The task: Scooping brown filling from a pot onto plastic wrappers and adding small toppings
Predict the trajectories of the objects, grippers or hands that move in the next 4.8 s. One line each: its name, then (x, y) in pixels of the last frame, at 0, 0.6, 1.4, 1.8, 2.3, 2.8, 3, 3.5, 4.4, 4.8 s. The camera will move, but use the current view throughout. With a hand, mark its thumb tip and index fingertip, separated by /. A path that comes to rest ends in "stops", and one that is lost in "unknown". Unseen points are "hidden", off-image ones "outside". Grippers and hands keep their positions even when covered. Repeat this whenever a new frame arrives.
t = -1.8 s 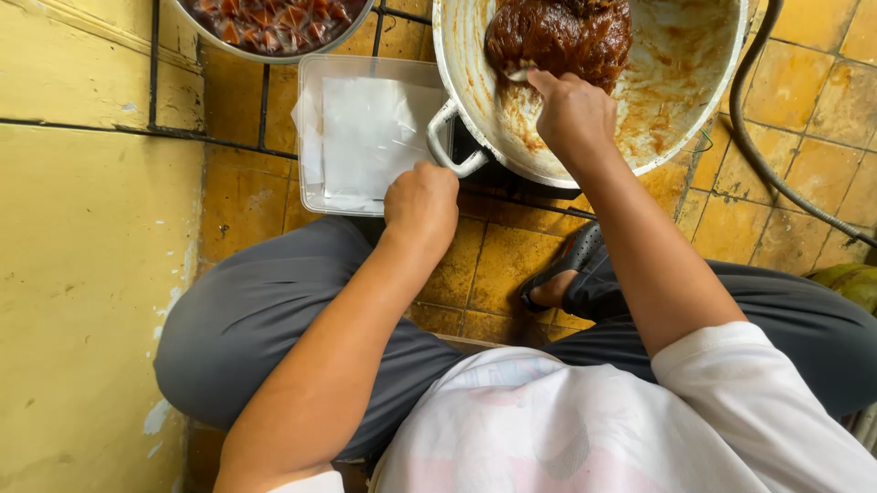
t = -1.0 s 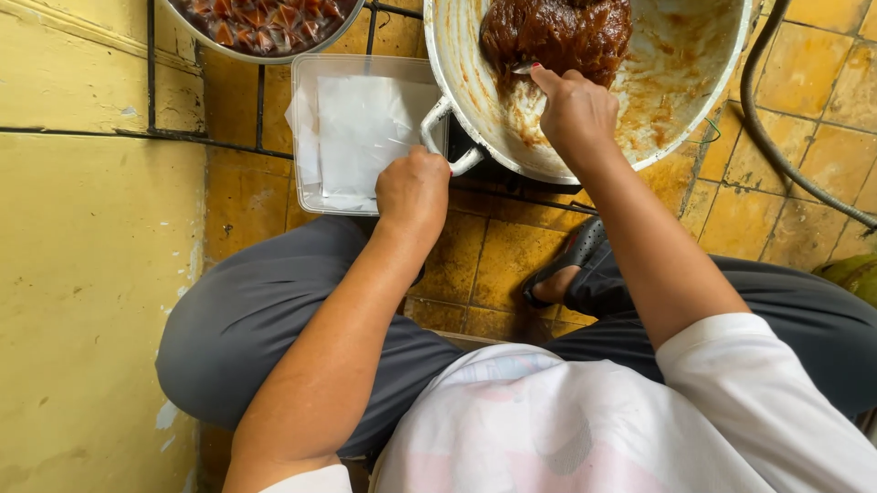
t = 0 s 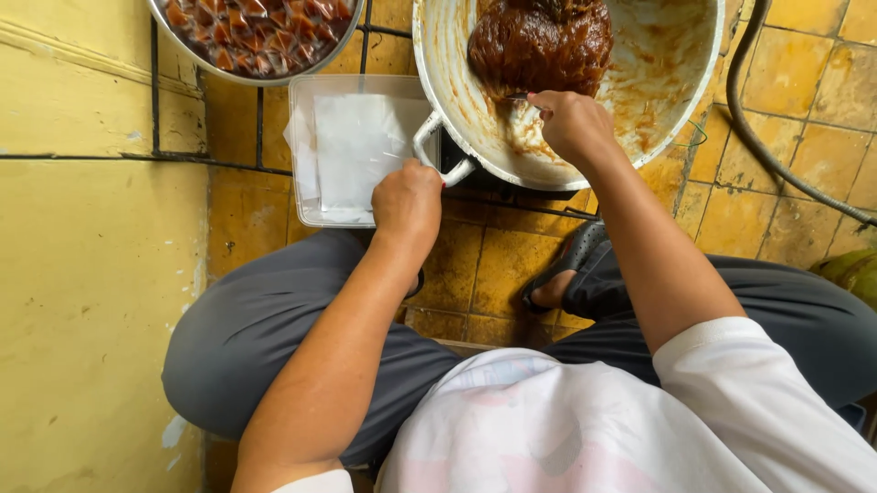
metal spoon: (522, 99) (509, 102) (489, 82) (505, 98) (528, 72) (526, 83) (522, 94) (542, 104) (526, 132) (541, 115)
left hand: (426, 186)/(425, 190) (413, 191)/(422, 193) (413, 192)/(422, 194) (416, 189)/(425, 191) (414, 193)/(424, 193) (409, 197)/(422, 194) (412, 194)/(423, 194) (412, 195)/(423, 193) (422, 188)/(423, 190) (420, 188)/(423, 190)
right hand: (560, 115)/(530, 97) (550, 116)/(523, 109) (521, 87)/(521, 93) (538, 98)/(538, 100) (556, 87)/(559, 94) (552, 95)/(553, 108) (551, 108)/(548, 118) (585, 115)/(564, 122) (542, 150)/(531, 138) (574, 137)/(567, 129)

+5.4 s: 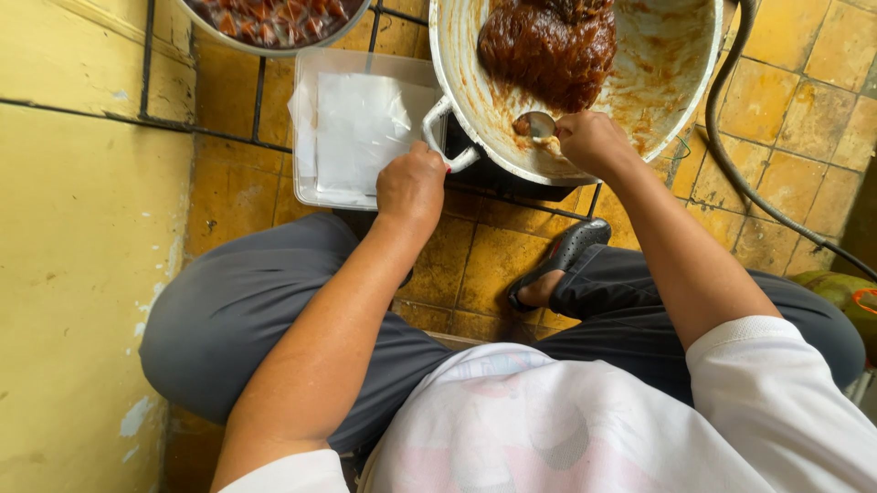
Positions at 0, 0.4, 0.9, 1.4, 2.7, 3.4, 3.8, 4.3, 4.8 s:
metal spoon: (540, 125) (535, 95) (521, 92) (654, 114) (653, 181) (638, 147) (626, 155) (658, 81) hidden
clear plastic wrapper with brown filling: hidden hidden hidden (538, 97) (632, 156) (593, 133) (564, 132) (577, 101) (581, 115)
left hand: (442, 168)/(427, 167) (440, 168)/(426, 171) (419, 171)/(417, 175) (532, 162)/(550, 95) (624, 188)/(617, 114) (584, 160)/(574, 100) (561, 159)/(550, 92) (554, 136)/(548, 73) (559, 120)/(560, 94)
right hand: (566, 141)/(558, 150) (550, 112)/(550, 112) (546, 113)/(532, 108) (656, 160)/(647, 117) (649, 198)/(666, 174) (646, 174)/(653, 149) (636, 179)/(646, 146) (666, 118)/(666, 101) (659, 133)/(603, 126)

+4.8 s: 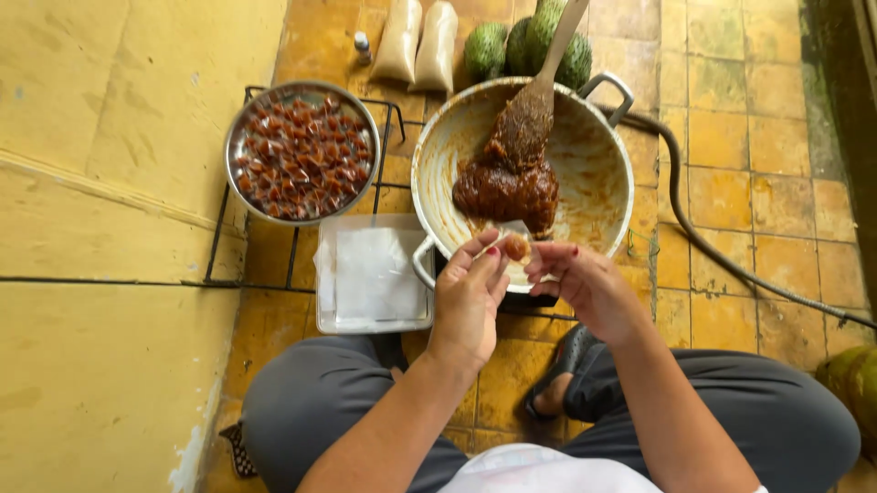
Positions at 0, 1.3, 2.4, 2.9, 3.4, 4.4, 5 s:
clear plastic wrapper with brown filling: (513, 244) (566, 271) (618, 288) (612, 295) (601, 288) (580, 279) (586, 280)
left hand: (494, 250)/(495, 232) (571, 286)/(571, 255) (605, 299)/(607, 274) (619, 313)/(620, 282) (582, 275)/(599, 258) (567, 272)/(570, 264) (580, 280)/(582, 269)
right hand: (571, 249)/(533, 248) (600, 305)/(602, 272) (640, 289)/(606, 239) (639, 297)/(584, 242) (620, 294)/(621, 291) (595, 290)/(591, 262) (605, 288)/(599, 262)

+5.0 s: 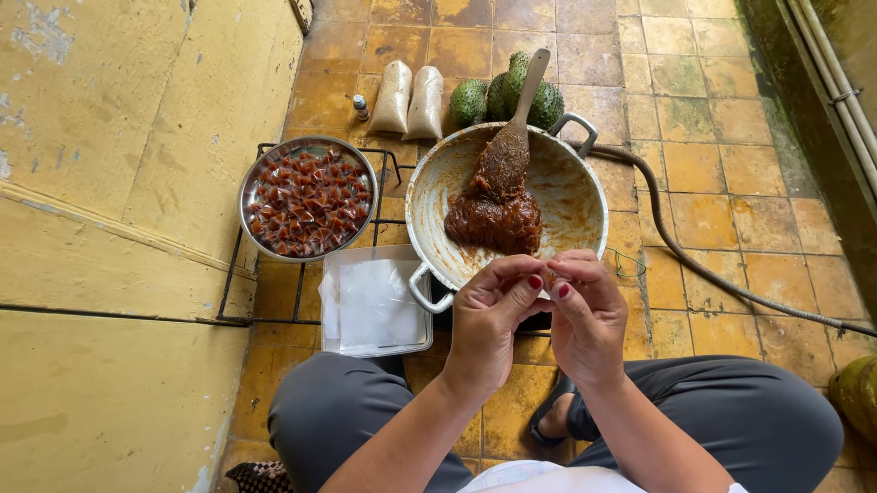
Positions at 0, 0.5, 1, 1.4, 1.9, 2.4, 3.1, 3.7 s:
clear plastic wrapper with brown filling: (547, 277) (557, 279) (559, 280) (551, 274) (552, 280) (546, 274) (521, 265) (537, 268)
left hand: (540, 275)/(541, 267) (545, 286)/(548, 273) (542, 287)/(550, 277) (542, 291)/(546, 276) (547, 294)/(547, 285) (539, 280)/(540, 273) (509, 269)/(513, 250) (528, 280)/(527, 263)
right hand: (564, 283)/(558, 262) (571, 292)/(564, 277) (592, 295)/(571, 273) (566, 289)/(565, 282) (563, 293)/(563, 284) (555, 280)/(553, 279) (529, 261)/(528, 258) (547, 276)/(543, 263)

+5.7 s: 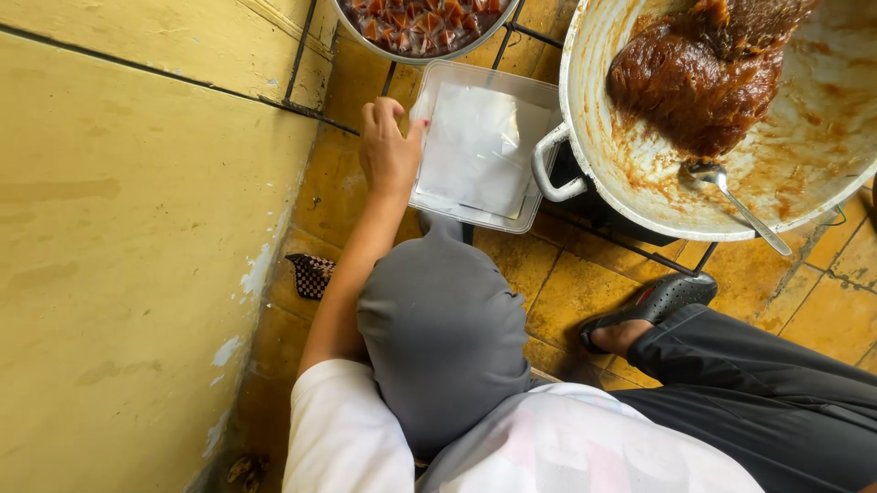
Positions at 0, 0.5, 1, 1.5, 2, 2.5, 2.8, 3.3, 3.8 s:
metal spoon: (726, 192) (726, 192) (726, 192) (721, 185) (674, 117) (668, 120) (646, 134) (661, 120) (662, 126)
clear plastic wrapper sheet: (415, 120) (459, 131) (460, 126) (790, 205) (693, 109) (653, 114) (650, 112) (659, 113) (650, 111)
left hand: (423, 123)/(399, 118) (440, 143)/(453, 122) (434, 111)/(440, 112) (756, 152)/(788, 142) (634, 125)/(676, 117) (587, 129)/(628, 127) stops

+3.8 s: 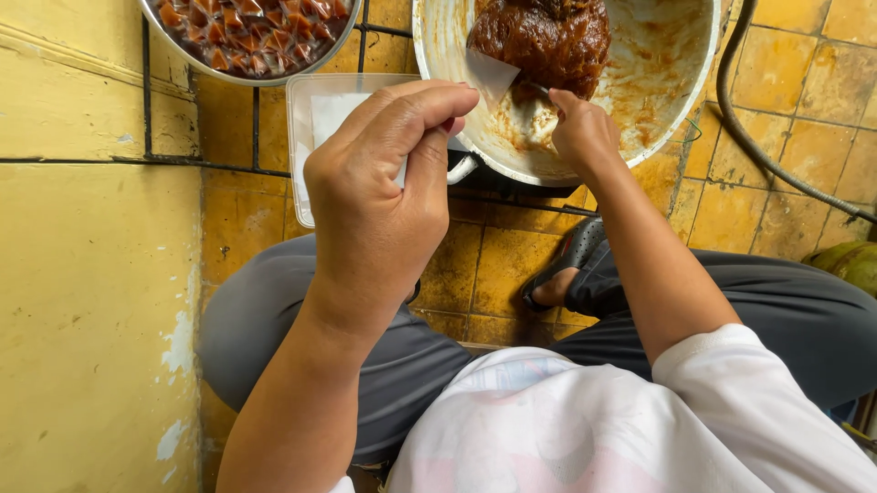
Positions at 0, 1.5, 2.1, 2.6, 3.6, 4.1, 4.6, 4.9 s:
metal spoon: (539, 89) (533, 92) (534, 95) (542, 102) (526, 115) (533, 97) (533, 110) (540, 119)
clear plastic wrapper sheet: (492, 78) (475, 78) (417, 130) (400, 145) stops
left hand: (439, 110)/(475, 100) (418, 110)/(453, 99) (412, 199)/(421, 205) (418, 187)/(420, 189) (422, 186)/(423, 190) (425, 187)/(424, 191) (426, 182)/(424, 186) (419, 193)/(425, 199)
right hand: (582, 135)/(551, 91) (584, 119)/(549, 98) (565, 121)/(547, 104) (557, 127)/(548, 113) (561, 134)/(543, 123) (563, 131)/(550, 107) (553, 138)/(540, 127) (569, 128)/(558, 128)

